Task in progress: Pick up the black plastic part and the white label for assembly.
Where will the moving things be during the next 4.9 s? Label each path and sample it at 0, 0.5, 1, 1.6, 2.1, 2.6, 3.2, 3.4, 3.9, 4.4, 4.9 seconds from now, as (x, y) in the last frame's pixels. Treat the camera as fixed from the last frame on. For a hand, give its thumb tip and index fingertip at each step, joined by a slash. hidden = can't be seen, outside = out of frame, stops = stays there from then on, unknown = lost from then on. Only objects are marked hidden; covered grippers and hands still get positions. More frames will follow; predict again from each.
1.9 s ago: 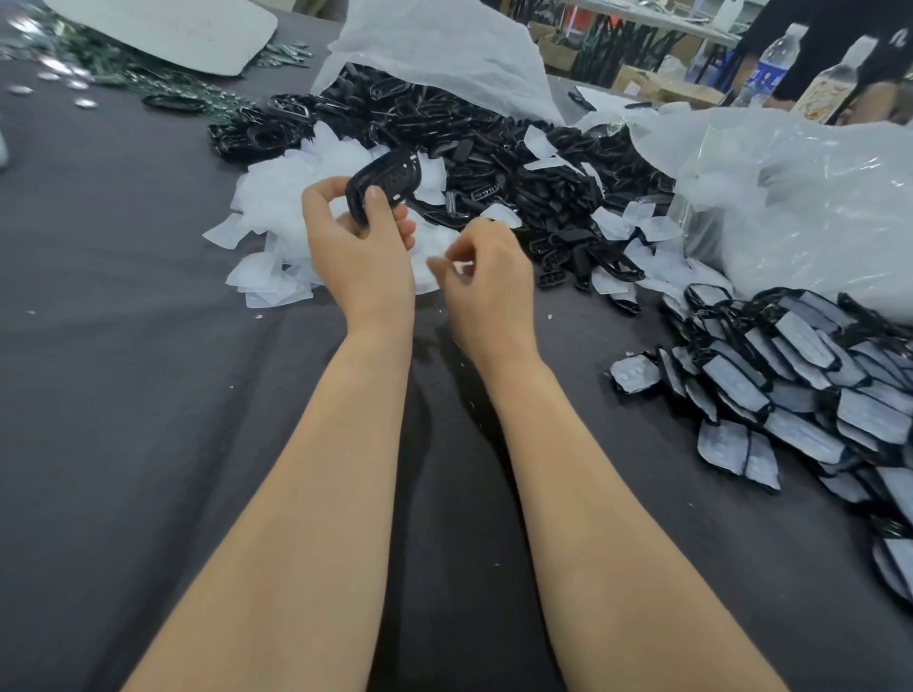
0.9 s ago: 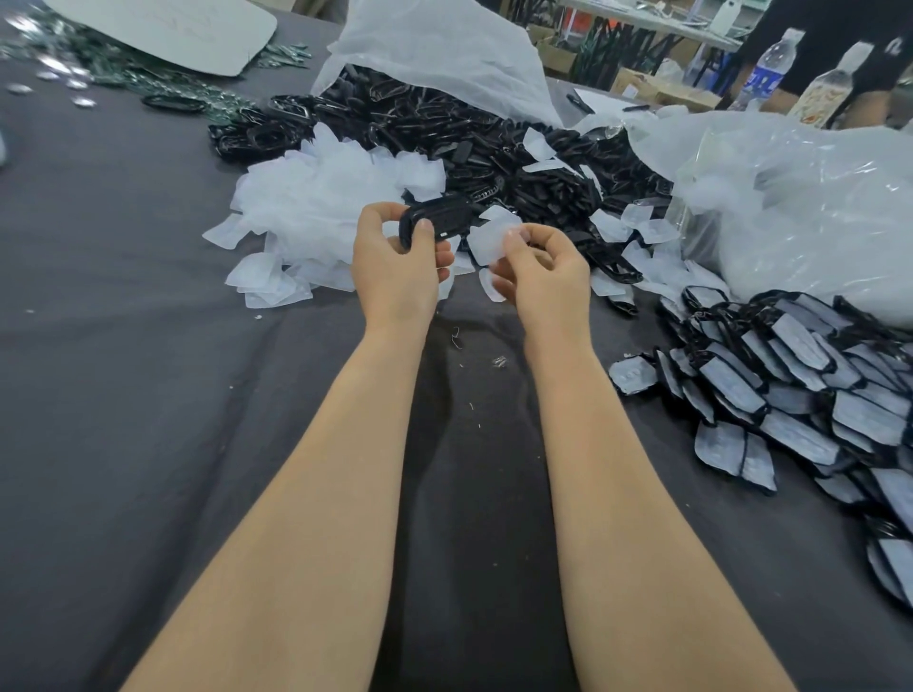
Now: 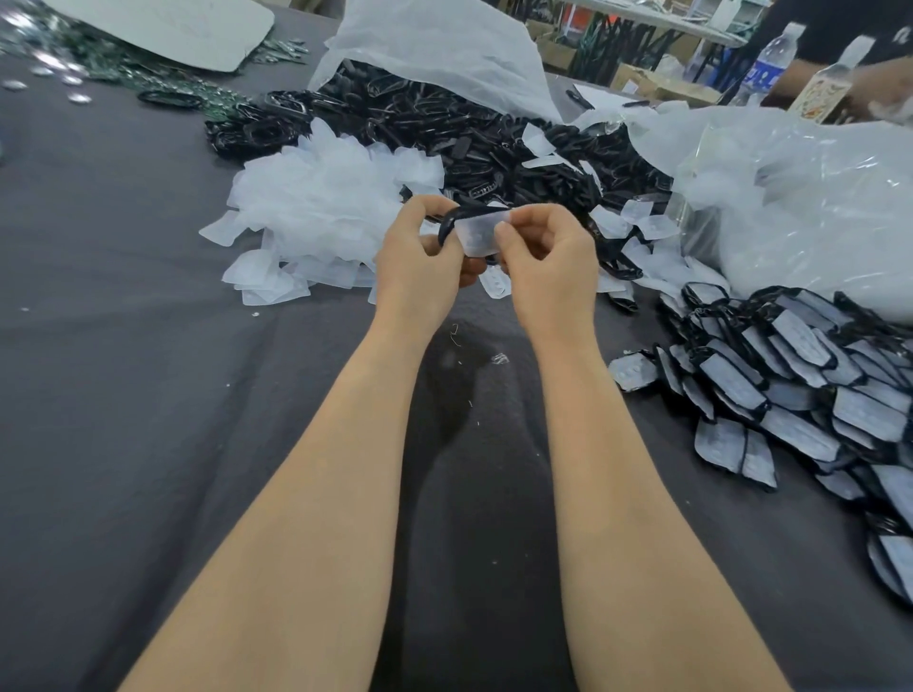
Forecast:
black plastic part: (454, 223) (475, 228) (507, 234) (487, 235) (484, 240) (481, 246) (482, 246) (478, 241) (488, 245) (493, 255) (487, 253)
translucent white label: (482, 233) (498, 233) (501, 234) (488, 235) (486, 241) (484, 247) (482, 247) (481, 240) (487, 245) (494, 255) (489, 253)
left hand: (457, 231)/(459, 212) (485, 234)/(479, 218) (473, 220)/(488, 219) (470, 237)/(464, 219) (472, 242)/(461, 228) (472, 245)/(463, 237) (468, 250)/(466, 237) (473, 242)/(476, 237) (486, 248)/(484, 244) (484, 257)/(485, 244) (480, 258)/(477, 235)
right hand: (504, 228)/(503, 223) (519, 230)/(526, 229) (519, 232)/(525, 228) (505, 241)/(512, 232) (500, 244)/(509, 238) (494, 250)/(501, 242) (515, 241)/(514, 227) (505, 239)/(504, 235) (499, 240)/(512, 228) (515, 243)/(502, 242) (501, 251)/(503, 249)

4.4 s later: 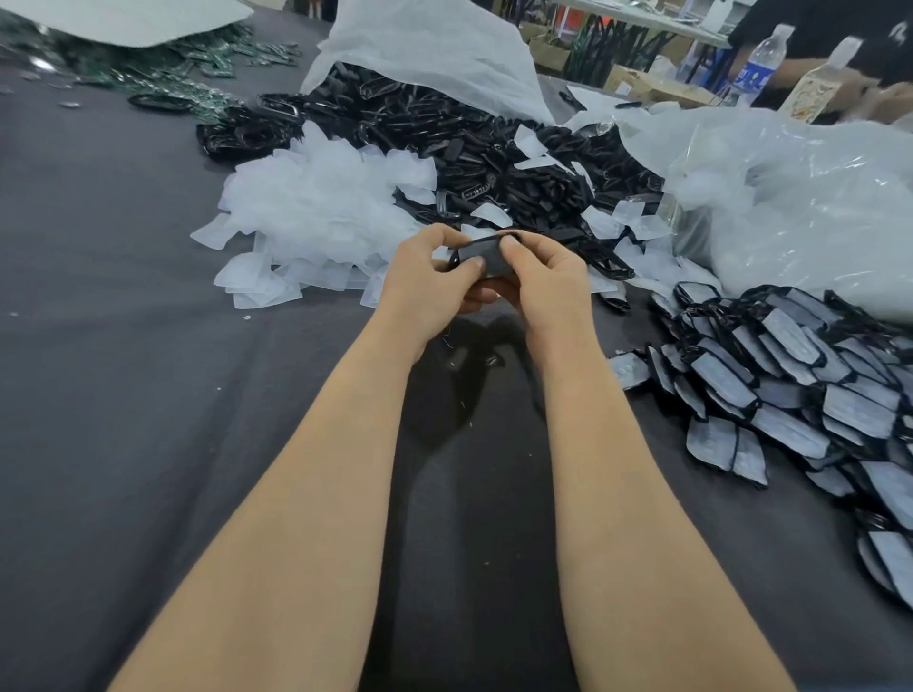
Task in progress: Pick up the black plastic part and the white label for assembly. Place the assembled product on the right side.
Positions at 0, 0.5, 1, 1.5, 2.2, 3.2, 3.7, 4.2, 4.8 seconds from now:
black plastic part: (484, 257) (479, 255) (474, 255) (475, 255) (477, 252) (527, 250) (805, 319) hidden hidden
translucent white label: (485, 257) (480, 255) (475, 255) (478, 255) (479, 252) (528, 250) (805, 322) hidden hidden
left hand: (476, 260)/(475, 246) (471, 260)/(468, 238) (468, 259)/(464, 240) (470, 259)/(464, 240) (460, 260)/(465, 234) (500, 257)/(514, 231) (785, 288)/(759, 274) (776, 249)/(750, 238) (378, 176)/(390, 163)
right hand: (506, 245)/(493, 244) (493, 253)/(494, 251) (493, 262)/(478, 260) (507, 245)/(482, 269) (484, 262)/(478, 259) (548, 241)/(550, 235) (854, 321)/(840, 324) (830, 294)/(830, 281) (445, 211)/(431, 200)

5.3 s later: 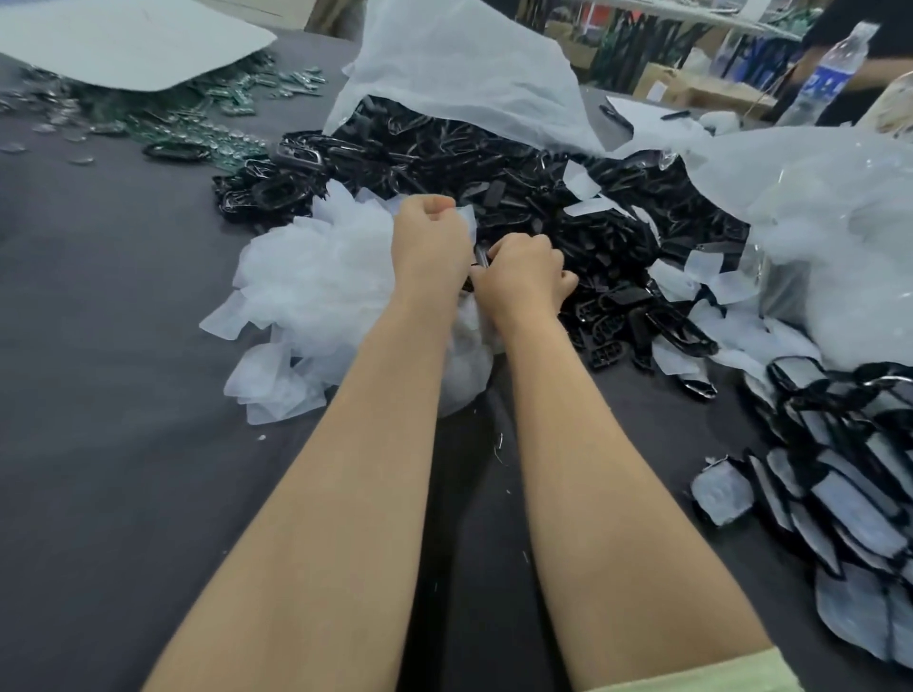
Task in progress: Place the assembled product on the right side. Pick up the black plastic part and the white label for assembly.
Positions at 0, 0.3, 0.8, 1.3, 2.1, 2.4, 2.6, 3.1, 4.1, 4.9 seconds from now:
black plastic oval frame: hidden (495, 215) (503, 283) (439, 276) (487, 315) (464, 293) (462, 294) (478, 309) (501, 308) (506, 312)
translucent white label: hidden hidden hidden hidden (547, 324) (590, 362) (565, 387) stops
small black plastic insert: hidden hidden hidden hidden hidden hidden hidden hidden (561, 303) (518, 310)
left hand: (442, 219)/(456, 201) (435, 216)/(449, 199) (470, 276)/(474, 277) (406, 298)/(409, 285) (464, 310)/(475, 303) (424, 300)/(437, 291) (425, 303)/(433, 292) (448, 314)/(452, 304) (471, 309)/(477, 303) (495, 310)/(487, 303)
right hand: (484, 260)/(498, 253) (512, 235)/(503, 243) (562, 271)/(551, 278) (497, 348)/(500, 349) (564, 313)/(574, 307) (622, 332)/(616, 322) (625, 351)/(636, 314) (553, 347)/(560, 329) (560, 322)/(577, 314) (552, 329)/(532, 315)

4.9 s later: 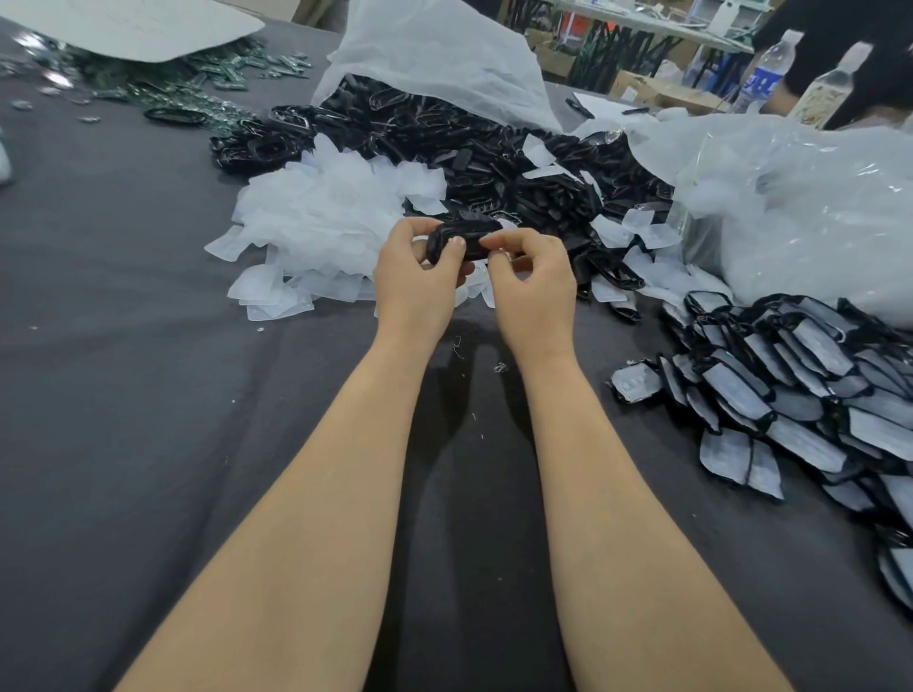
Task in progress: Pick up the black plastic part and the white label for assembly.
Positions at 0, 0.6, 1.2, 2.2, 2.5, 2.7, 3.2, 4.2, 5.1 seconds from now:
black plastic oval frame: (462, 238) (477, 251) (427, 221) (417, 214) (430, 223) (442, 233) (492, 242) (487, 249) (484, 257)
small black plastic insert: (472, 237) (480, 251) (433, 220) (423, 213) (436, 221) hidden hidden hidden hidden
translucent white label: hidden hidden hidden hidden (493, 236) (477, 240) (495, 243) (490, 249) (487, 257)
left hand: (453, 237)/(445, 228) (461, 248)/(458, 239) (408, 229)/(406, 221) (400, 223)/(394, 215) (412, 227)/(410, 220) (446, 234)/(445, 224) (460, 239)/(472, 228) (476, 251)/(471, 229) (464, 245)/(465, 250)
right hand: (500, 254)/(484, 241) (497, 252)/(509, 238) (523, 270)/(526, 264) (464, 270)/(466, 270) (512, 241)/(517, 235) (495, 236)/(495, 233) (512, 241)/(526, 229) (507, 242)/(513, 247) (505, 248)/(497, 260)

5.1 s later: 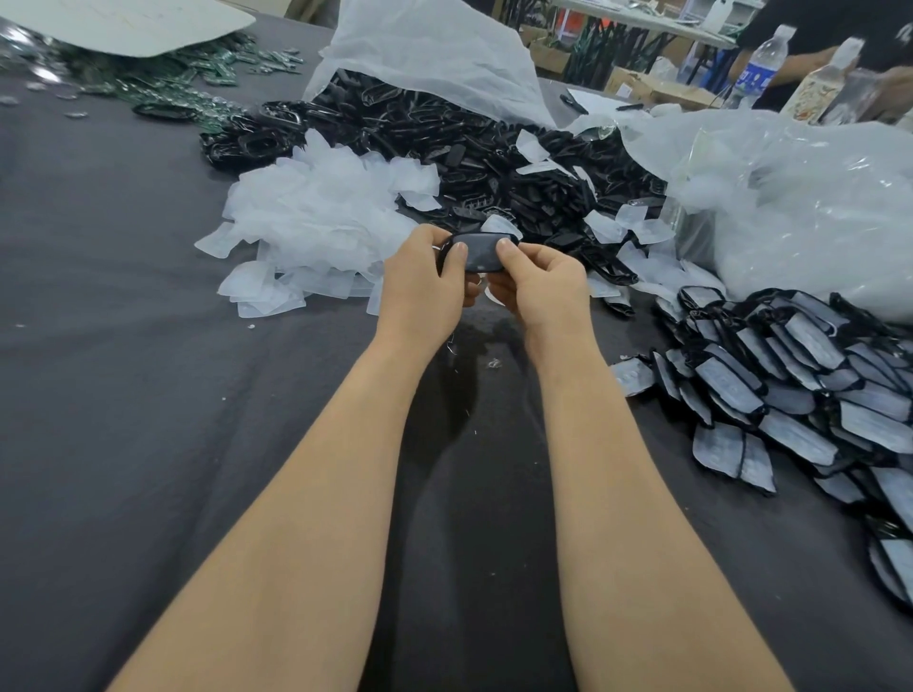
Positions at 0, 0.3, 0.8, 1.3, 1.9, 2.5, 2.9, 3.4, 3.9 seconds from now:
right hand: (498, 244)/(490, 255) (499, 242)/(490, 253) (489, 244)/(492, 254) (492, 237)/(488, 252) (495, 236)/(500, 231) (487, 242)/(482, 238) (485, 250)/(488, 242) (491, 252)/(485, 251) (486, 259)/(492, 253)

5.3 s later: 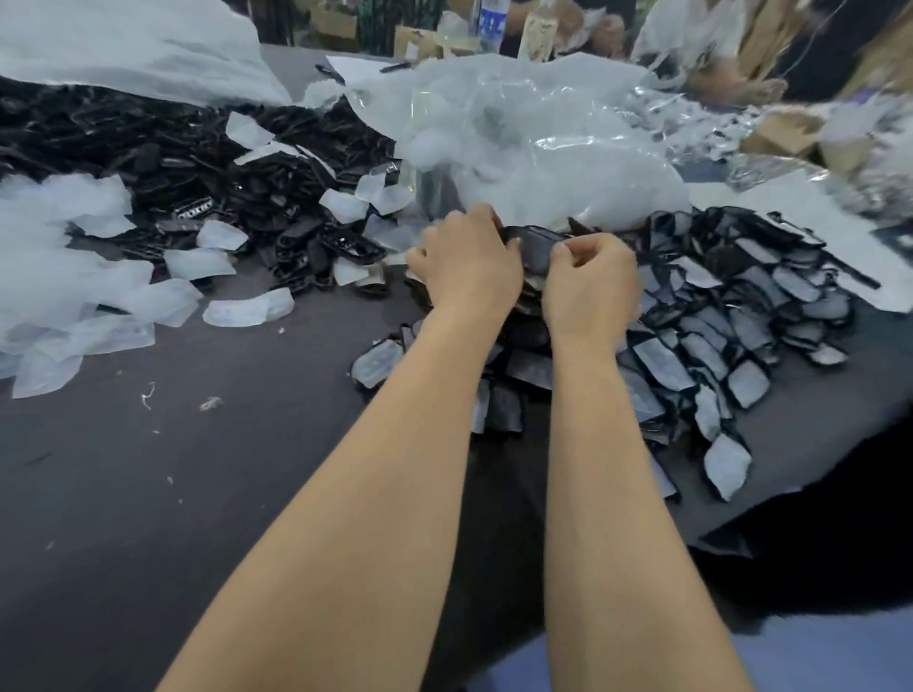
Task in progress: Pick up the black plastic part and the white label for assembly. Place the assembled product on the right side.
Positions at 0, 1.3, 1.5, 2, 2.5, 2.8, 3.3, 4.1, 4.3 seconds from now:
black plastic oval frame: hidden hidden hidden hidden hidden hidden (22, 162) (150, 301) (67, 273)
translucent white label: hidden hidden hidden hidden hidden outside (47, 156) (179, 268) (203, 284)
left hand: (512, 227)/(489, 222) outside outside outside outside outside (5, 137)/outside (85, 289)/(118, 290) outside/(32, 270)
right hand: (566, 237)/(564, 241) (113, 193)/(113, 156) (41, 176)/(6, 154) (13, 182)/(38, 175) outside outside (38, 176)/(61, 160) (203, 263)/(202, 265) (239, 276)/(243, 246)

